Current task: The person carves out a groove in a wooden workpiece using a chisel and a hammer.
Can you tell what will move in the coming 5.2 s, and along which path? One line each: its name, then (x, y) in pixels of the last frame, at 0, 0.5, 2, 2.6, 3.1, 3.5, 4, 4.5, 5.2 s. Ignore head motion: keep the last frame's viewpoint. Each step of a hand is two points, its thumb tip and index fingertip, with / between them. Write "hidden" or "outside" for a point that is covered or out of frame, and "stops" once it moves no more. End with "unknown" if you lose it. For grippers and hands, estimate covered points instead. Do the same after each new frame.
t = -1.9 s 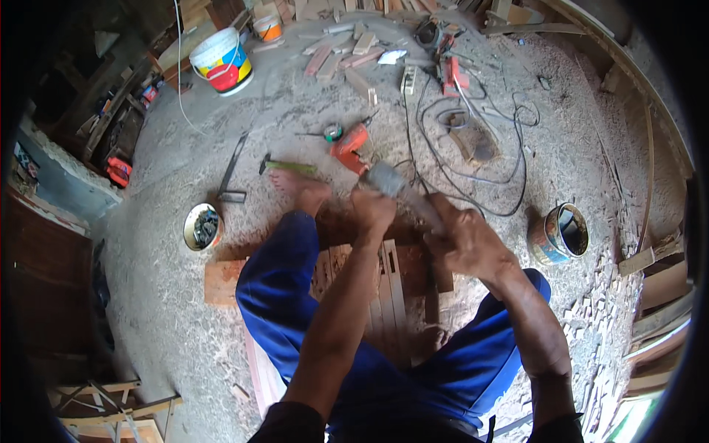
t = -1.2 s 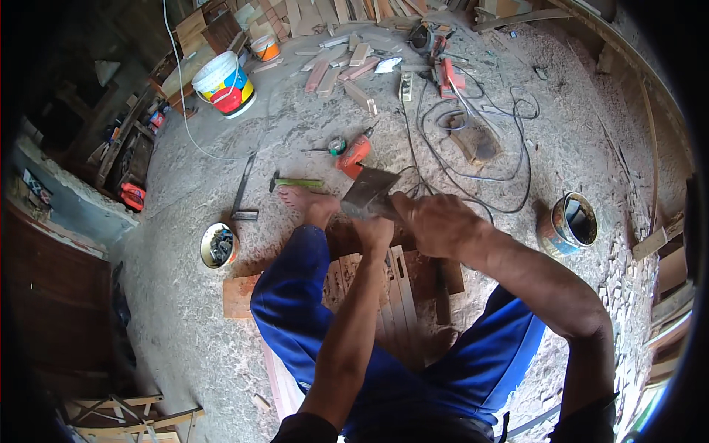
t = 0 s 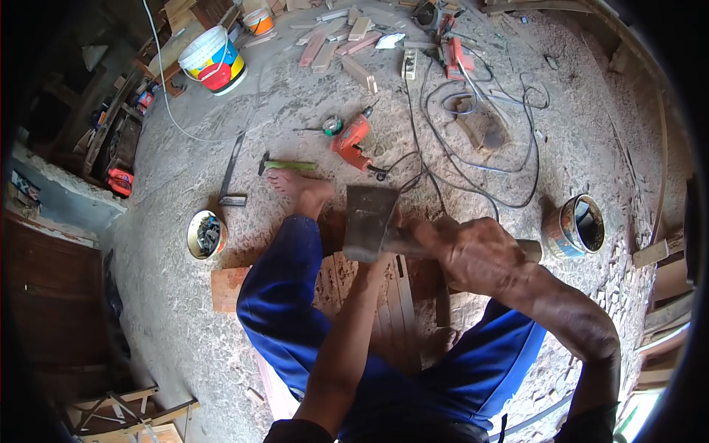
hatchet with wooden handle: (399, 237) (388, 185) (383, 178) (477, 244) (481, 243) (412, 280) (449, 285) (483, 265) (387, 246)
chisel with round wooden handle: (366, 208) (370, 219) (371, 209) (375, 196) (369, 199) (293, 225) (342, 230) (350, 216) (369, 252)
left hand: (385, 215)/(380, 204) (386, 190)/(383, 187) (382, 188)/(378, 194) (384, 173)/(379, 179) (400, 188)/(391, 178) (322, 195)/(301, 186) (370, 211)/(364, 225) (374, 203)/(367, 211) (357, 218)/(377, 200)
right hand: (451, 262)/(426, 220) (440, 204)/(422, 187) (420, 199)/(407, 180) (464, 268)/(468, 250) (467, 269)/(473, 253) (441, 295)/(424, 273) (443, 322)/(442, 296) (471, 290)/(473, 268) (443, 289)/(418, 232)

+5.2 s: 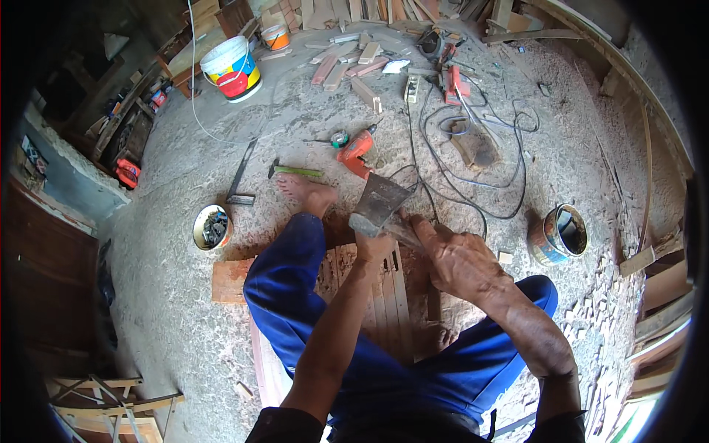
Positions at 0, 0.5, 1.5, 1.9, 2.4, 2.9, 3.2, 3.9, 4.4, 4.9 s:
hatchet with wooden handle: (393, 225) (400, 222) (462, 271) (459, 271) (454, 269) (430, 257) (400, 243) (402, 240) (449, 162) (400, 200)
chisel with round wooden handle: (373, 240) (375, 232) (377, 204) (384, 187) (364, 203) (373, 237) (372, 259) (376, 252) (383, 218) (382, 217)
left hand: (366, 209)/(384, 196) (401, 218)/(392, 203) (388, 176)/(385, 182) (414, 187)/(404, 191) (389, 197)/(382, 199) (405, 236)/(400, 227) (388, 229)/(391, 212) (403, 233)/(399, 216) (404, 216)/(398, 206) (402, 208)/(396, 198)
right hand: (438, 266)/(419, 214) (433, 259)/(423, 220) (450, 297)/(455, 279) (445, 295)/(451, 282) (442, 291)/(447, 280) (438, 283)/(446, 246) (442, 274)/(427, 238) (444, 277)/(431, 240) (453, 221)/(461, 176) (432, 245)/(426, 209)

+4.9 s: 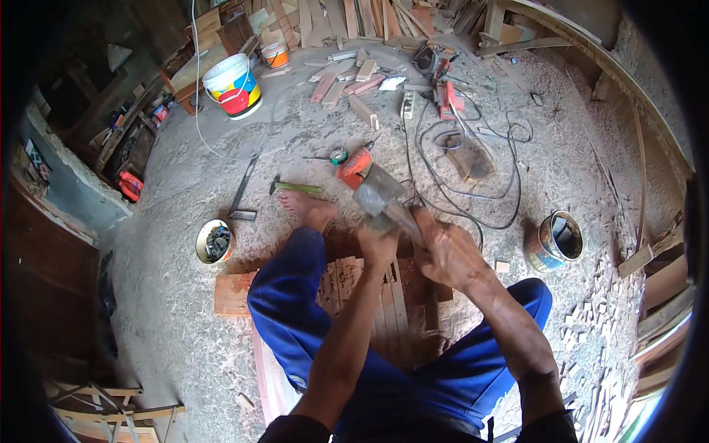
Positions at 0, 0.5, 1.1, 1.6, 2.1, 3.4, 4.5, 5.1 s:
hatchet with wooden handle: (395, 212) (407, 243) (464, 266) (455, 268) (451, 271) (413, 233) (443, 258) (450, 273)
chisel with round wooden handle: (379, 229) (379, 253) (377, 201) (372, 205) (364, 210) (378, 241) (374, 208) (376, 214)
left hand: (398, 220)/(392, 211) (401, 235)/(396, 225) (398, 202)/(394, 189) (398, 200)/(386, 196) (384, 200)/(381, 205) (404, 229)/(396, 217) (386, 188)/(383, 193) (400, 204)/(392, 207)
right hand: (427, 254)/(420, 220) (437, 277)/(429, 238) (450, 289)/(456, 273) (442, 291)/(448, 279) (439, 291)/(443, 280) (437, 266)/(436, 228) (439, 286)/(445, 257) (438, 300)/(443, 282)

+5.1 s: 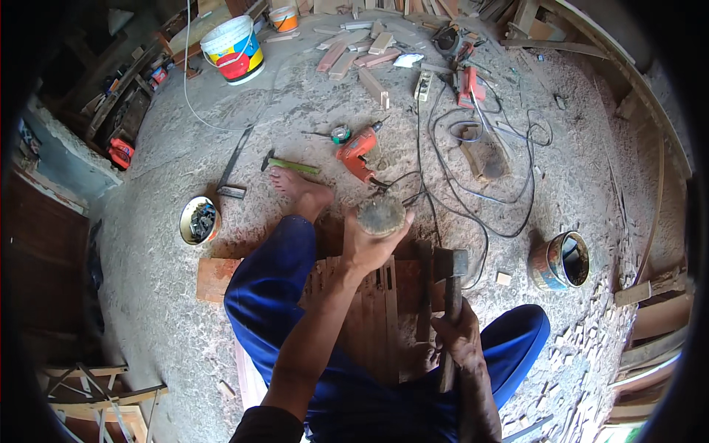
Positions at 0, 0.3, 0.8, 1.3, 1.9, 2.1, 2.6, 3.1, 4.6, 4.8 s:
hatchet with wooden handle: (452, 292) (450, 298) (441, 298) (407, 280) (488, 292) (608, 367) (417, 221) (447, 291) (455, 275) (451, 274)
chisel with round wooden handle: (380, 221) (368, 230) (390, 252) (375, 269) (390, 254) (389, 259) (376, 232) (392, 213) (367, 245) (367, 246)
left hand: (409, 214)/(400, 216) (393, 222)/(386, 229) (412, 254)/(406, 246) (406, 264)/(405, 236) (409, 259)/(407, 246) (410, 261)/(402, 245) (403, 205)/(399, 199) (405, 199)/(401, 198) (398, 241)/(386, 242) (395, 245)/(385, 249)
right hand: (435, 321)/(443, 300) (431, 326)/(440, 304) (430, 327)/(442, 299) (437, 330)/(432, 285) (474, 335)/(501, 309) (505, 328)/(540, 315) (448, 283)/(448, 245) (455, 310)/(456, 288) (440, 292)/(444, 279) (435, 293)/(440, 281)

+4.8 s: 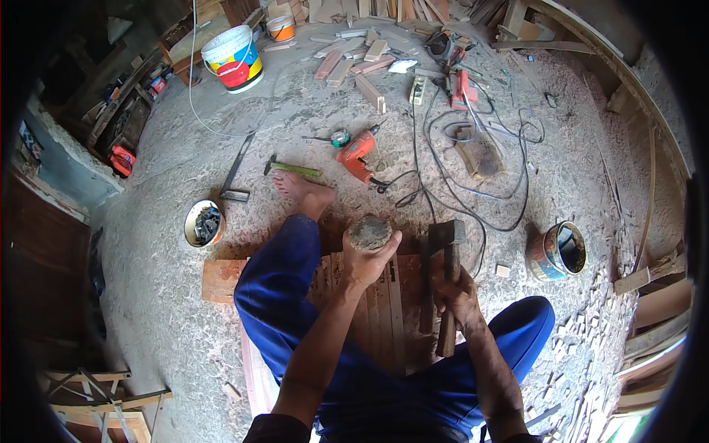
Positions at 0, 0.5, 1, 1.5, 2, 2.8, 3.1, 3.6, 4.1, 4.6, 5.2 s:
hatchet with wooden handle: (451, 262) (448, 253) (414, 274) (415, 263) (448, 283) (447, 282) (445, 268) (449, 273) (441, 267) (394, 212) (408, 124)
chisel with round wooden handle: (370, 237) (391, 244) (382, 270) (383, 273) (382, 269) (364, 230) (404, 283) (366, 223) (390, 249) (370, 228) (379, 207)
left hand: (397, 234)/(387, 239) (416, 249)/(406, 249) (409, 265)/(404, 246) (414, 265)/(409, 255) (414, 264)/(400, 264) (397, 220)/(385, 227) (429, 285)/(423, 275) (393, 217)/(384, 217) (412, 249)/(404, 239) (383, 206)/(381, 201) (396, 193)/(394, 193)
right hand: (437, 281)/(441, 271) (431, 284)/(440, 264) (436, 312)/(436, 270) (437, 308)/(437, 281) (434, 311)/(439, 292) (434, 304)/(440, 287) (434, 287)/(446, 273) (433, 293)/(440, 284) (435, 291)/(448, 262) (435, 266)/(426, 212) (436, 169)/(417, 132)

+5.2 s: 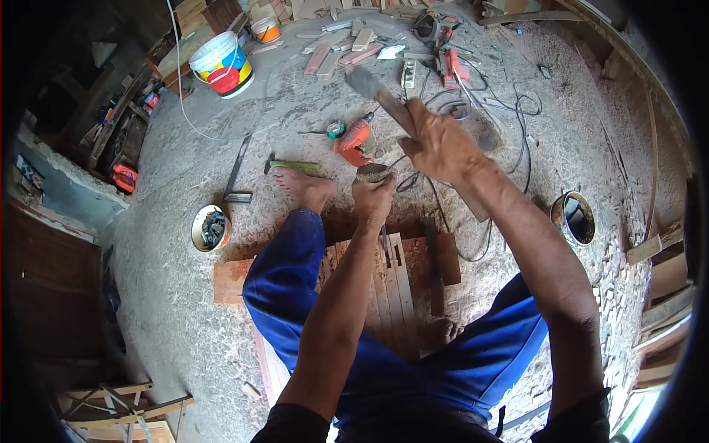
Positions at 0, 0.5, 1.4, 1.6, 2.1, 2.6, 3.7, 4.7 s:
hatchet with wooden handle: (392, 106) (394, 112) (400, 69) (391, 166) (406, 118) (415, 172) (412, 169) (465, 198)
chisel with round wooden handle: (376, 193) (372, 194) (370, 192) (371, 199) (372, 195) (380, 216) (370, 199) (373, 197)
left hand: (391, 177)/(390, 177) (386, 175)/(384, 175) (386, 173)/(380, 167) (385, 172)/(381, 172) (383, 172)/(380, 170) (393, 202)/(388, 200) (387, 184)/(382, 183) (386, 179)/(383, 182)
right hand: (426, 147)/(402, 113) (424, 152)/(419, 130) (418, 106)/(414, 79) (423, 185)/(411, 167) (437, 150)/(417, 126) (444, 201)/(434, 184) (440, 197)/(432, 184) (458, 222)/(462, 208)

